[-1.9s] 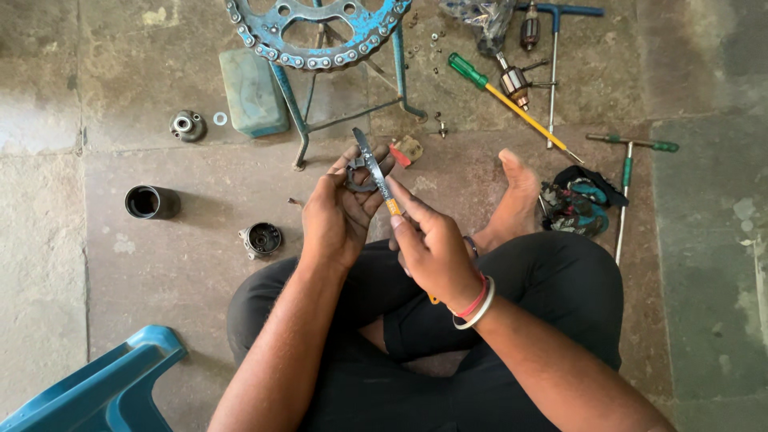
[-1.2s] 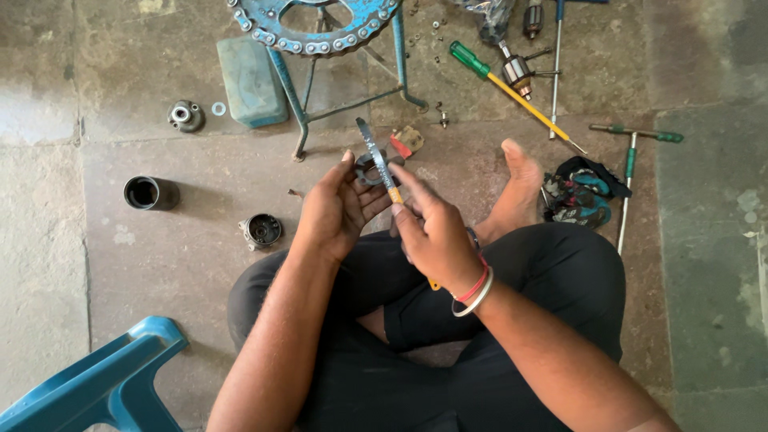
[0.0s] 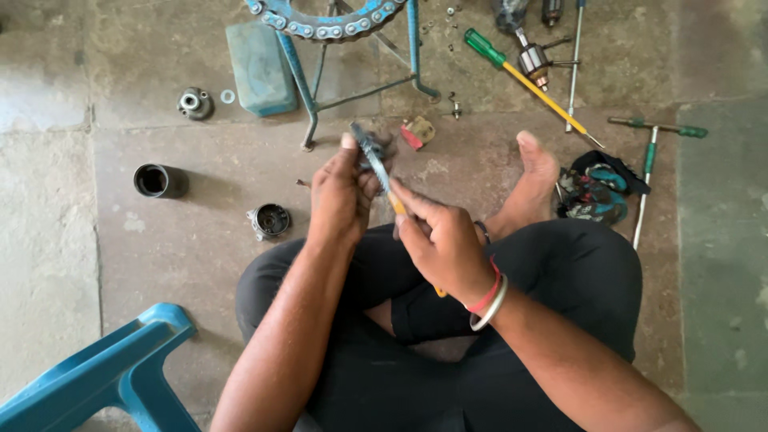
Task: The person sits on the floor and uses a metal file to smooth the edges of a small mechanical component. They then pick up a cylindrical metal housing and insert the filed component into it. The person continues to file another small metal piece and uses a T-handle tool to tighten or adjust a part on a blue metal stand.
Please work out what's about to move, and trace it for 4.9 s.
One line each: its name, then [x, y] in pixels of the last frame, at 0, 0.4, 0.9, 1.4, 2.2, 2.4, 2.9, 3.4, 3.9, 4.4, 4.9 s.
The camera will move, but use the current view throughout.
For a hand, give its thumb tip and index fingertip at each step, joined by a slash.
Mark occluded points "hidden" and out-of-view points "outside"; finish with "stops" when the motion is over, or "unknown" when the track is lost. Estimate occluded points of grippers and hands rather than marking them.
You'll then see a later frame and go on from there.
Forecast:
yellow and black hacksaw blade: [396, 203] [404, 172] [408, 168] [395, 168] [383, 185] [394, 169] [393, 178] [391, 190] [398, 155] [404, 159] [390, 183]
black ring-shaped brush holder plate: [373, 156] [395, 179] [401, 177] [387, 164] [368, 120] [389, 130] [381, 119] [372, 109] [397, 163] [402, 137] [361, 119]
left hand: [344, 142]/[376, 144] [383, 145]/[408, 157] [390, 153]/[409, 157] [368, 134]/[394, 139] [337, 104]/[372, 109] [361, 120]/[395, 128] [353, 106]/[385, 112] [342, 97]/[373, 103] [382, 129]/[408, 125] [373, 127]/[406, 123] [332, 117]/[361, 115]
right hand: [402, 221]/[394, 180] [407, 187]/[404, 149] [411, 187]/[406, 149] [401, 192]/[395, 152] [392, 200]/[383, 171] [404, 189]/[395, 150] [403, 198]/[396, 156] [395, 207]/[386, 167] [401, 178]/[399, 127] [406, 180]/[405, 147] [400, 209]/[392, 172]

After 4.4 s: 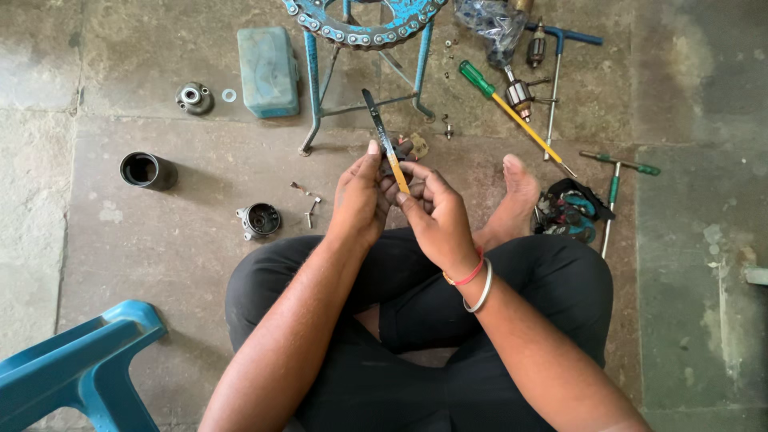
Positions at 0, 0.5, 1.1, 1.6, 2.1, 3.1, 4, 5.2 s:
yellow and black hacksaw blade: [398, 175] [384, 197] [384, 186] [391, 179] [385, 191] [378, 217] [378, 197] [388, 161]
black ring-shaped brush holder plate: [396, 156] [358, 137] [375, 147] [389, 170] [378, 153] [356, 150] [363, 142] [394, 144]
left hand: [370, 144]/[400, 144] [331, 132]/[358, 134] [350, 140]/[376, 141] [370, 154]/[400, 167] [356, 136]/[379, 154] [327, 133]/[363, 134] [338, 133]/[371, 143] [368, 149]/[392, 147]
right hand: [399, 195]/[399, 165] [392, 221]/[386, 186] [390, 212]/[387, 180] [396, 203]/[394, 171] [395, 219]/[392, 185] [391, 246]/[387, 213] [389, 225]/[384, 196] [401, 200]/[396, 168]

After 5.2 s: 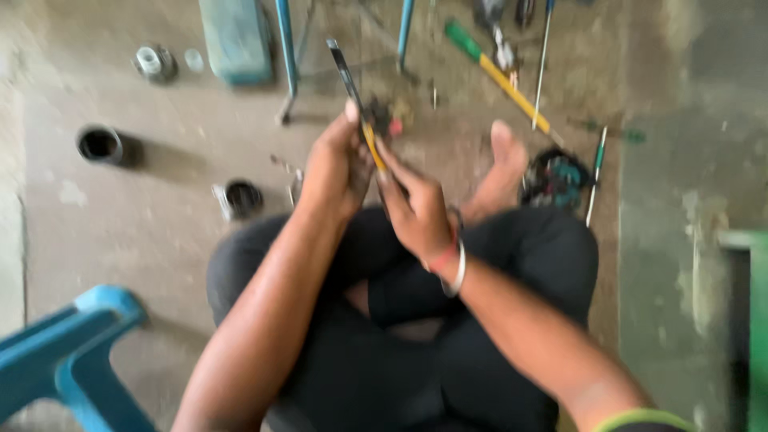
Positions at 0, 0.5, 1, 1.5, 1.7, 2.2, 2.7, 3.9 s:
yellow and black hacksaw blade: [370, 136] [382, 127] [381, 121] [374, 128] [380, 141] [378, 142] [390, 131] [392, 134]
black ring-shaped brush holder plate: [376, 116] [382, 120] [381, 114] [376, 121] [386, 135] [380, 132] [393, 123] [361, 118]
left hand: [348, 122]/[373, 120] [356, 112]/[378, 115] [355, 104]/[382, 104] [350, 123]/[364, 130] [369, 128]/[386, 126] [360, 137]/[372, 137] [373, 126]/[386, 118] [324, 97]/[373, 102]
right hand: [385, 177]/[379, 142] [405, 164]/[401, 152] [403, 163]/[397, 150] [393, 176]/[389, 165] [394, 178]/[389, 177] [393, 182]/[387, 170] [411, 184]/[407, 170] [414, 180]/[407, 144]

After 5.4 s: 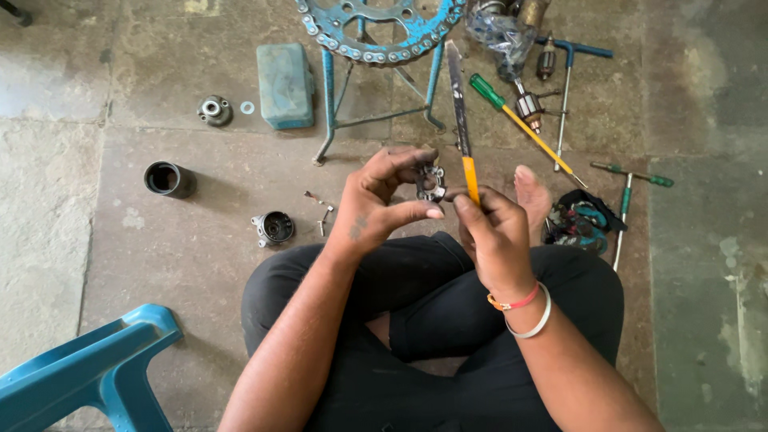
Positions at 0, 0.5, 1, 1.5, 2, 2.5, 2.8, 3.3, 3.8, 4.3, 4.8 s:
yellow and black hacksaw blade: [468, 162] [464, 151] [472, 175] [481, 192] [496, 219] stops
black ring-shaped brush holder plate: [430, 182] [433, 182] [410, 165] [487, 164] [500, 149] [538, 150] [530, 152] [493, 157] [491, 155] [479, 159] [440, 178]
round metal end cap housing: [275, 228] [275, 228] [275, 228] [275, 228] [275, 228] [275, 228] [275, 228] [278, 229] [387, 180] [420, 168] [437, 178]
tiny dark metal piece: hidden hidden hidden hidden hidden hidden [243, 212] [223, 212] stops
left hand: [438, 212]/[429, 153] [438, 211]/[433, 157] [380, 151]/[418, 148] [379, 136]/[409, 129] [383, 225]/[391, 167] outside/[403, 427] [249, 217]/[238, 209] [286, 249]/[278, 206] [403, 212]/[381, 145] [441, 198]/[422, 133] [442, 204]/[437, 141]
right hand: [462, 203]/[450, 202] [466, 196]/[456, 204] [474, 190]/[482, 184] [478, 168]/[475, 140] [516, 153]/[499, 155] [548, 152]/[534, 149] [531, 159]/[524, 157] [499, 167]/[502, 133] [508, 169]/[499, 142] [477, 193]/[485, 173] [458, 187]/[456, 174]

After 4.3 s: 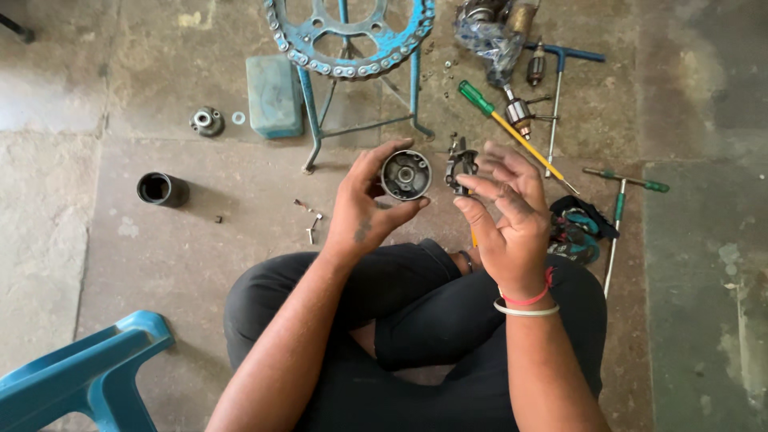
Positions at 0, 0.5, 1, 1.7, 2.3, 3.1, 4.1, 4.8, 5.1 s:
black ring-shaped brush holder plate: [460, 167] [424, 185] [432, 189] [472, 172] [462, 170] [436, 181] [433, 178] [441, 194] [440, 200]
round metal end cap housing: [406, 175] [417, 183] [426, 194] [428, 200] [417, 177] [433, 183] [425, 177] [437, 194] [436, 199]
left hand: [426, 205]/[407, 141] [427, 211]/[421, 149] [426, 226]/[431, 161] [426, 237]/[433, 174] [413, 207]/[417, 151] [431, 218]/[426, 151] [433, 214]/[419, 148] [429, 229]/[435, 164] [426, 222]/[439, 170]
right hand: [458, 199]/[465, 180] [442, 194]/[439, 181] [441, 188]/[455, 181] [489, 179]/[489, 168] [475, 187]/[480, 170] [422, 203]/[440, 192] [444, 192]/[444, 166] [457, 189]/[468, 173] [449, 198]/[459, 184]

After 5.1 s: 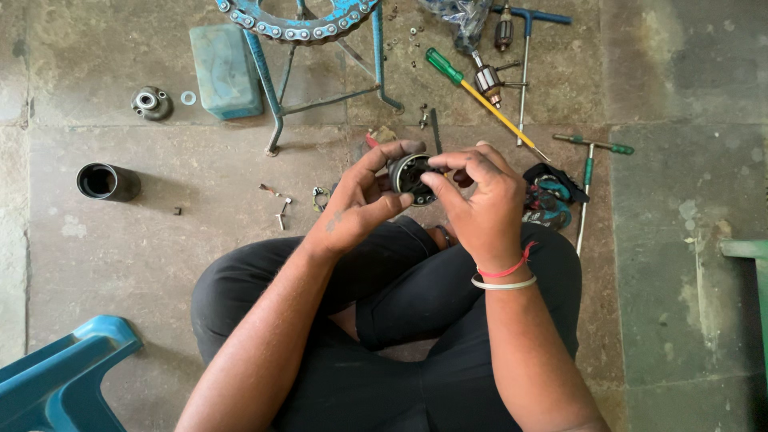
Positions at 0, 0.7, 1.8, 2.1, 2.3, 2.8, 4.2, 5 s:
black ring-shaped brush holder plate: [416, 179] [404, 186] [408, 181] [409, 182] [402, 187] [403, 184] [406, 177] [411, 178]
left hand: [404, 203]/[413, 145] [398, 187]/[407, 153] [400, 202]/[407, 143] [395, 200]/[407, 145] [394, 184]/[405, 148] [398, 184]/[399, 137] [396, 179]/[390, 126] [397, 195]/[400, 131]
right hand: [426, 176]/[437, 160] [418, 180]/[423, 171] [417, 171]/[428, 167] [415, 170]/[433, 165] [411, 176]/[424, 175] [416, 175]/[428, 173] [428, 166]/[414, 147] [421, 173]/[422, 149]

